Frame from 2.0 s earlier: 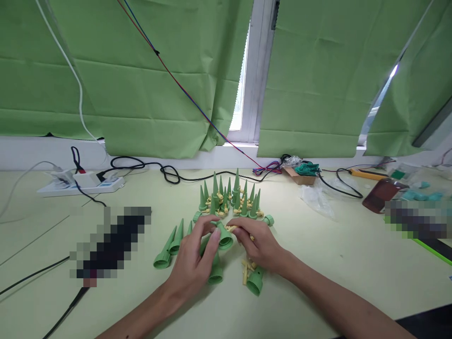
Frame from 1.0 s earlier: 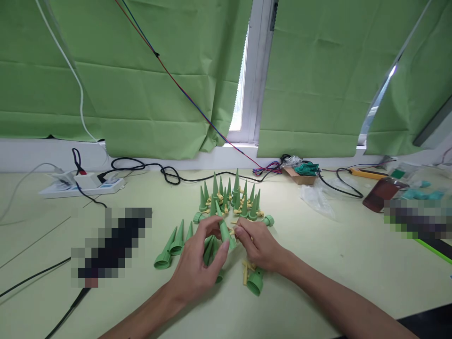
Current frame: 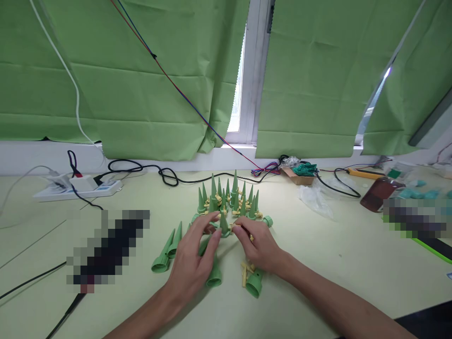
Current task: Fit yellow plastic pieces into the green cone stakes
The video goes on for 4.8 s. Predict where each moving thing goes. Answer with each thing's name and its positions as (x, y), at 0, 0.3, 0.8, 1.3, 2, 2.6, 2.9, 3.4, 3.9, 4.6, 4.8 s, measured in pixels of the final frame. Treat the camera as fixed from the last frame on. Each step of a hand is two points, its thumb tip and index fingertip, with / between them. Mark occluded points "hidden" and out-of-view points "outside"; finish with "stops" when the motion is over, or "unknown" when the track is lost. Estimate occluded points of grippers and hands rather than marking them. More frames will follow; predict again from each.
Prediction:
green cone stake: (224, 226) (220, 232) (224, 241) (228, 243) (227, 238) (223, 231) (222, 236) (219, 238) (225, 241) (225, 238) (224, 234)
left hand: (217, 232)/(219, 218) (213, 225)/(217, 221) (221, 232)/(219, 224) (227, 240)/(222, 230) (225, 243)/(226, 243) (218, 240)/(219, 223) (212, 231)/(219, 222) (211, 228)/(221, 224) (219, 237)/(224, 226) (225, 249)/(221, 223) (225, 249)/(217, 220)
right hand: (235, 227)/(238, 239) (233, 229)/(230, 236) (233, 230)/(226, 234) (235, 229)/(240, 240) (234, 230)/(246, 242) (237, 227)/(242, 240) (237, 229)/(234, 239) (232, 234)/(230, 242) (234, 230)/(239, 241) (233, 229)/(246, 242) (233, 228)/(246, 241)

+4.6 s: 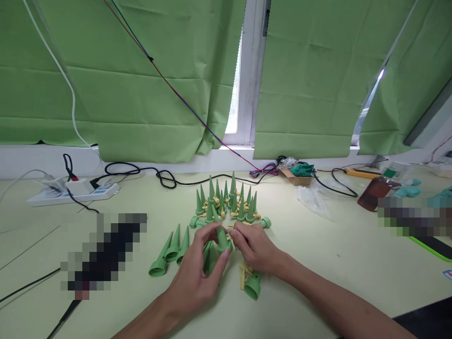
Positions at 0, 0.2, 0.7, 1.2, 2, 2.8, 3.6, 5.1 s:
green cone stake: (223, 240) (223, 236) (223, 230) (220, 235) (228, 243) (224, 242) stops
left hand: (224, 252)/(219, 225) (223, 251)/(215, 222) (218, 237)/(223, 230) (216, 233)/(219, 226) (223, 242)/(222, 225) (220, 238)/(221, 233) (222, 237)/(219, 236) (220, 241)/(220, 237)
right hand: (231, 231)/(244, 244) (231, 230)/(244, 243) (234, 227)/(242, 241) (233, 229)/(234, 241) (232, 223)/(241, 241) (228, 224)/(237, 244) stops

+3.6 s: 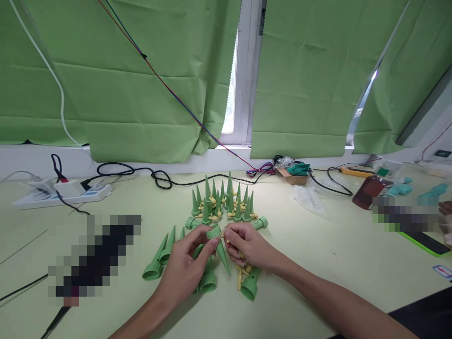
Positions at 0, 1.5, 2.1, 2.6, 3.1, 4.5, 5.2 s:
left hand: (218, 238)/(215, 237) (216, 242)/(216, 238) (219, 238)/(215, 240) (218, 235)/(216, 236) (221, 237)/(217, 225) (224, 244)/(221, 222) (225, 243)/(221, 223)

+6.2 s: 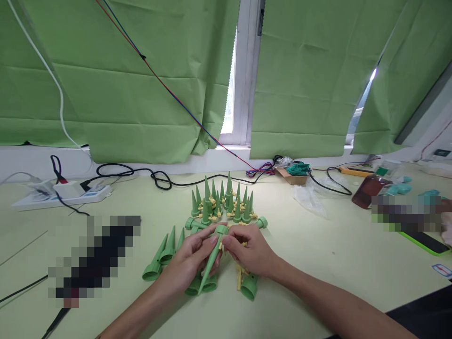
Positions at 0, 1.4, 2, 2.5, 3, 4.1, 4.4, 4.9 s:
green cone stake: (214, 252) (212, 256) (215, 251) (225, 259) (223, 265) stops
yellow T-shaped valve piece: (222, 246) (220, 245) (223, 238) (231, 247) (229, 254) stops
left hand: (220, 236)/(227, 223) (221, 237)/(224, 223) (221, 233)/(221, 229) (225, 246)/(225, 247) (222, 246)/(224, 248) stops
right hand: (220, 237)/(232, 254) (224, 243)/(220, 246) (228, 237)/(222, 234) (239, 216)/(235, 227) (234, 219)/(236, 229) (235, 227)/(227, 234) (235, 228)/(227, 232) (234, 230)/(230, 235)

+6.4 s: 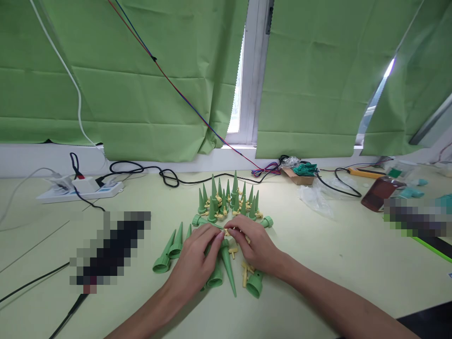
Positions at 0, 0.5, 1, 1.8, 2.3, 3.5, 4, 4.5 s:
green cone stake: (227, 261) (227, 260) (227, 259) (227, 262) (225, 258) (217, 245) stops
yellow T-shaped valve piece: (233, 251) (233, 251) (233, 250) (233, 252) (230, 248) (225, 238) (223, 236) (222, 235)
small yellow plug piece: (227, 232) (228, 231) (228, 231) (232, 225) (232, 224) (233, 224) (236, 229) (234, 234)
left hand: (222, 234)/(223, 246) (221, 233)/(223, 243) (221, 233)/(223, 243) (224, 241)/(228, 238) (222, 239)/(228, 238) (227, 238)/(225, 226) (225, 238)/(226, 231) (224, 236)/(225, 237)
right hand: (233, 231)/(225, 234) (229, 234)/(224, 236) (230, 232)/(224, 234) (234, 227)/(230, 227) (234, 228)/(230, 227) (235, 227)/(230, 228) (237, 232)/(235, 236) (235, 238)/(235, 242)

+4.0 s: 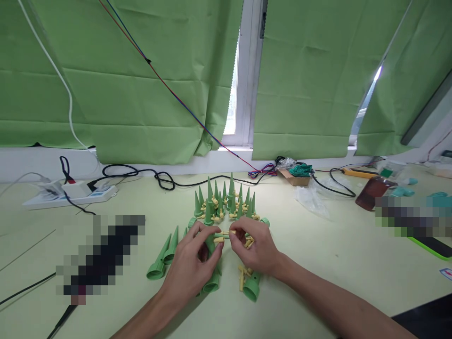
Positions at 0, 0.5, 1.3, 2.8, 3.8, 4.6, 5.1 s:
left hand: (221, 242)/(222, 234) (220, 240)/(222, 241) (221, 241)/(223, 245) (219, 243)/(222, 233) stops
right hand: (234, 235)/(231, 239) (232, 242)/(231, 245) (229, 244)/(228, 247) (224, 242)/(219, 240) (224, 237)/(238, 249) (225, 241)/(226, 243) (225, 239)/(233, 247)

